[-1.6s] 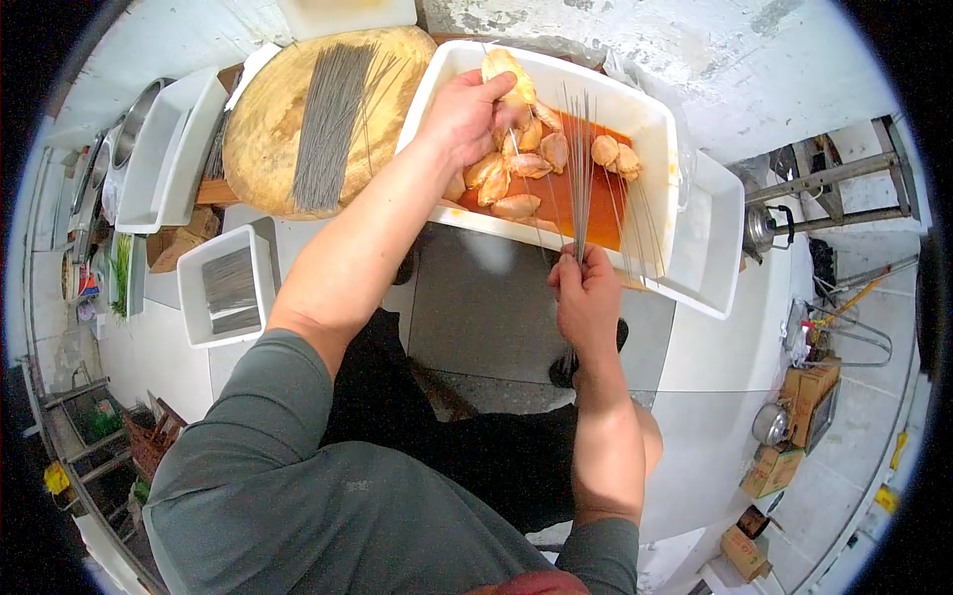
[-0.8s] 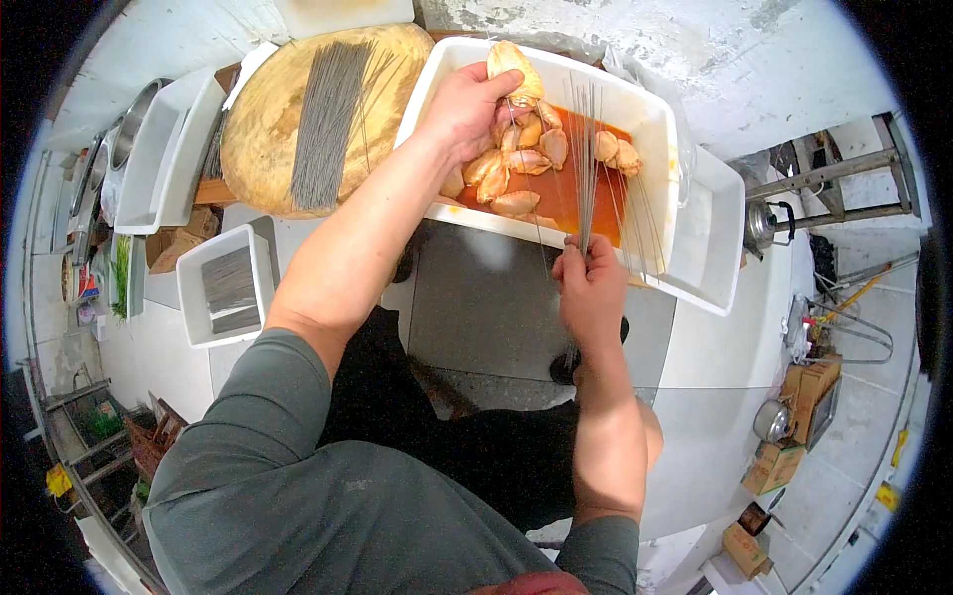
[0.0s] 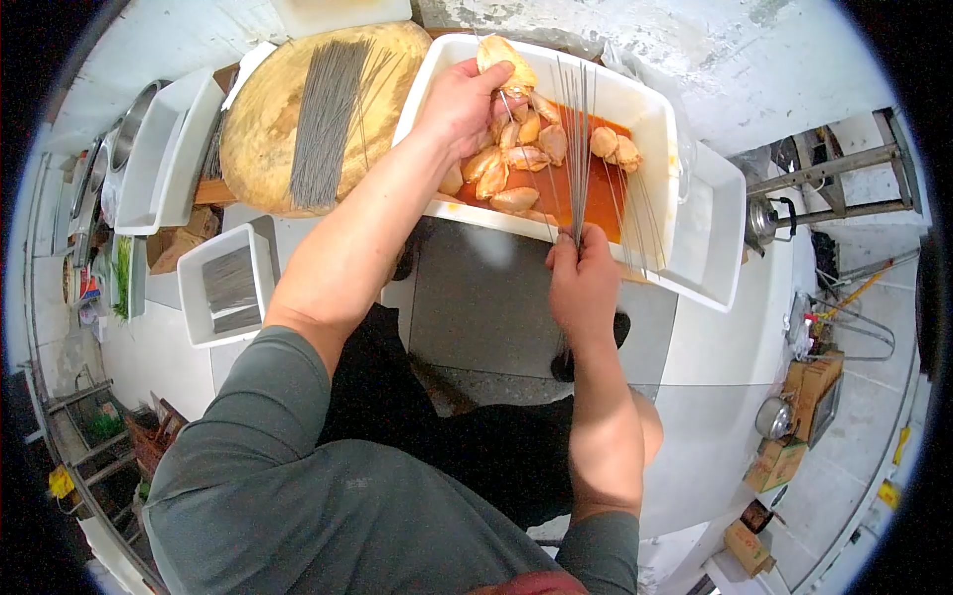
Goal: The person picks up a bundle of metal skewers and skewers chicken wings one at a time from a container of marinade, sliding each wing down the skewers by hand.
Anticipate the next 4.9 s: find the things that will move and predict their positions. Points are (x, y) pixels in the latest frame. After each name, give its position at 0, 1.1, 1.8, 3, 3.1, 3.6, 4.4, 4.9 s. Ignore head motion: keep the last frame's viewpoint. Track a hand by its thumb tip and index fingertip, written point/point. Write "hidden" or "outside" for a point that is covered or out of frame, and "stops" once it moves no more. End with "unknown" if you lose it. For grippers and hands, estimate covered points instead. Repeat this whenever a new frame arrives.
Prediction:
bundle of metal skewers: (576, 208) (584, 202) (572, 186) (568, 180) (563, 184) (646, 190) (678, 206) (693, 225)
marinated chicken wing: (506, 65) (523, 73) (532, 82) (527, 90) (523, 88) (599, 122) (605, 142) (605, 142)
left hand: (507, 63)/(513, 70) (524, 75)/(533, 76) (534, 83)/(543, 88) (521, 90)/(527, 95) (515, 85)/(525, 88) (521, 84)/(526, 92) (525, 89)/(538, 101) (548, 166)/(531, 167)
right hand: (566, 236)/(566, 238) (573, 231)/(572, 234) (551, 203)/(550, 203) (551, 200)/(547, 199) (544, 207)/(537, 205) (632, 218)/(625, 215) (668, 208)/(658, 205) (675, 248)/(665, 237)

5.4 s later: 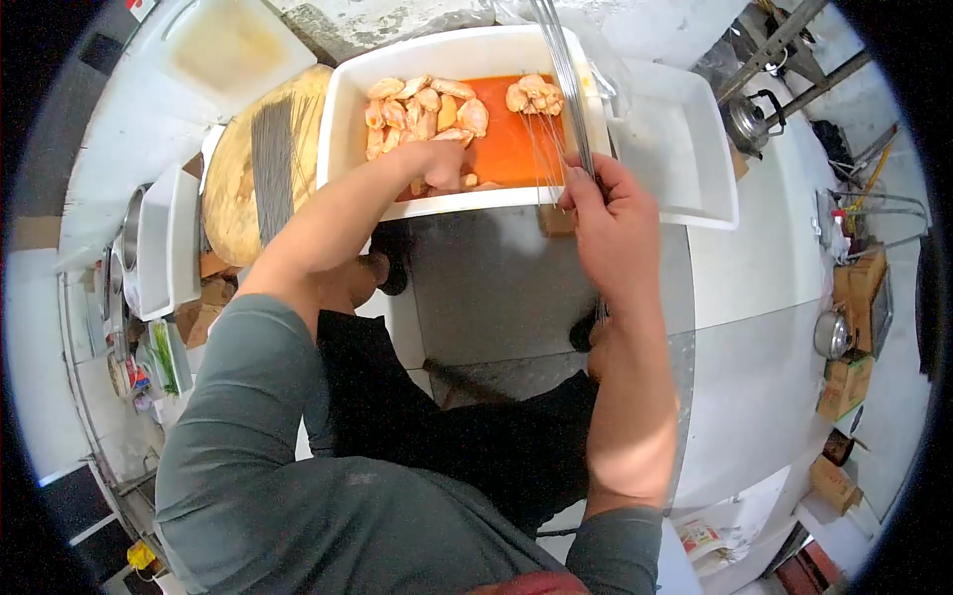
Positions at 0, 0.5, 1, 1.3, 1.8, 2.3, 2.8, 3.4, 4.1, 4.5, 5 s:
bundle of metal skewers: (584, 152) (551, 157) (517, 168) (501, 164) (498, 176) (498, 170) (495, 172) (489, 176) (483, 174) (476, 157) (462, 158)
marinated chicken wing: (459, 180) (416, 127) (389, 92) (383, 84) (374, 75) (368, 76) (361, 80) (366, 79) (380, 80) (379, 79) (369, 86)
left hand: (457, 200)/(458, 180) (417, 124)/(416, 130) (387, 101)/(386, 91) (384, 95)/(388, 79) (368, 81)/(370, 76) (367, 79)/(377, 74) (360, 76)/(366, 74) (368, 76)/(374, 73) (378, 78)/(393, 77) (373, 78)/(390, 76) (353, 72)/(374, 69)
right hand: (577, 174)/(568, 164) (551, 184)/(542, 187) (501, 201)/(503, 201) (487, 194)/(490, 192) (484, 205)/(488, 202) (484, 203)/(488, 200) (482, 204)/(486, 204) (475, 204)/(480, 204) (466, 199)/(469, 200) (459, 182)/(464, 185) (448, 188)/(453, 192)

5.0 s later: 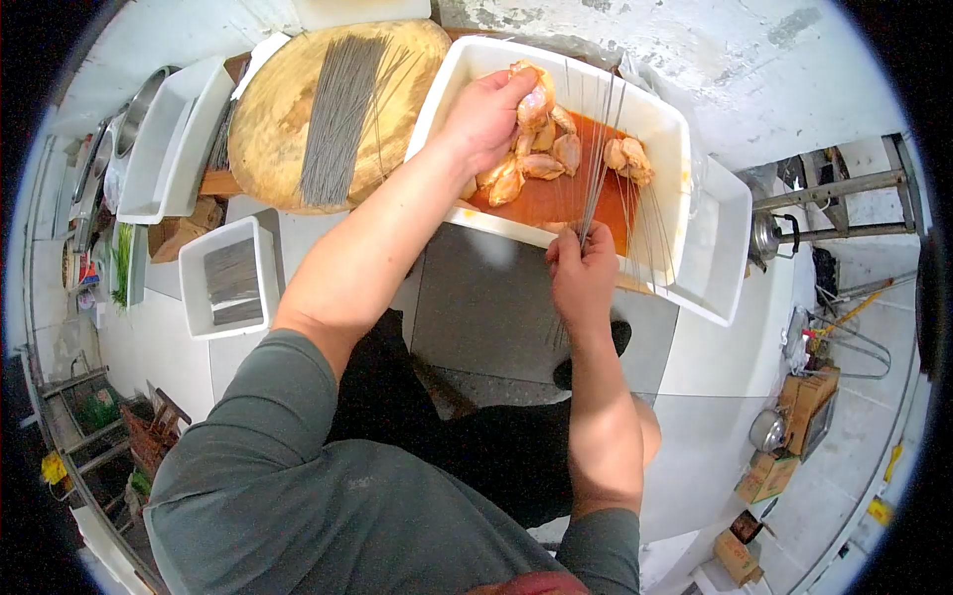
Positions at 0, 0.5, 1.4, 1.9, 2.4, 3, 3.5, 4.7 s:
marinated chicken wing: (535, 94) (543, 107) (520, 93) (543, 109) (524, 93) (518, 92) (527, 98) (568, 125)
left hand: (530, 71)/(546, 80) (534, 82)/(551, 92) (513, 58)/(537, 69) (534, 88)/(548, 101) (516, 62)/(536, 75) (511, 57)/(534, 69) (523, 71)/(544, 85) (551, 102)/(561, 113)
right hand: (565, 232)/(564, 236) (569, 223)/(568, 219) (557, 239)/(559, 236) (564, 229)/(565, 231) (556, 235)/(558, 235) (555, 236)/(557, 234) (558, 231)/(557, 235) (574, 226)/(578, 222)

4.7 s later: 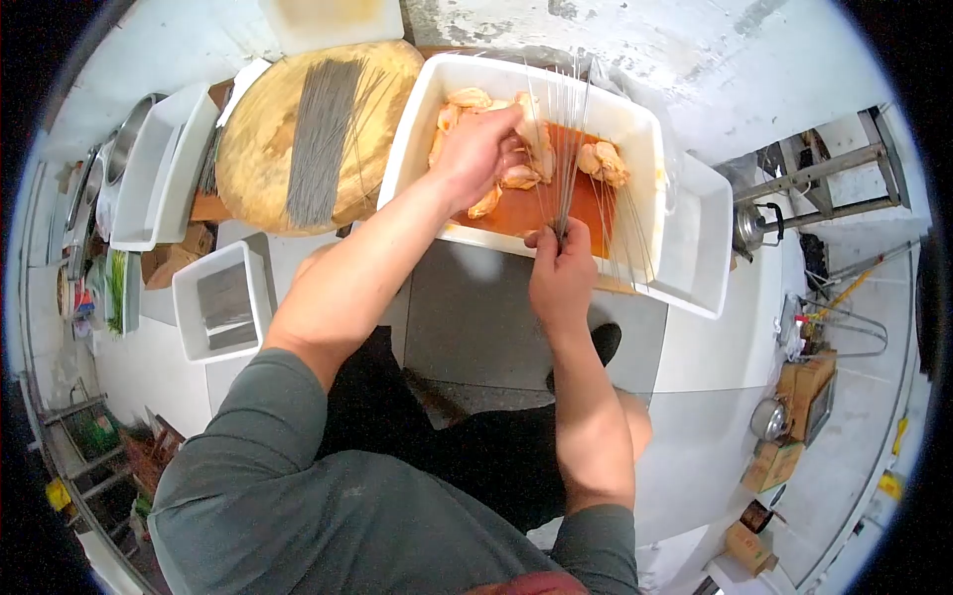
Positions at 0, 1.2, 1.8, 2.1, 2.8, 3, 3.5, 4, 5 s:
bundle of metal skewers: (563, 208) (564, 245) (564, 246) (561, 246) (566, 241) (568, 237) (566, 224) (568, 200) (547, 201)
marinated chicken wing: (535, 134) (482, 93) (483, 92) (479, 88) (493, 96) (500, 102) (518, 111) (536, 137) (510, 113)
left hand: (518, 114)/(527, 123) (482, 88)/(484, 85) (480, 83)/(487, 85) (474, 81)/(482, 83) (495, 91)/(499, 92) (502, 96)/(509, 99) (519, 113)/(524, 115) (532, 134)/(543, 134) (505, 103)/(522, 108)
right hand: (548, 231)/(552, 226) (550, 274)/(547, 271) (550, 275)/(547, 274) (547, 273)/(545, 274) (551, 269)/(547, 273) (552, 266)/(548, 268) (550, 252)/(543, 254) (551, 222)/(544, 227) (531, 225)/(525, 223)

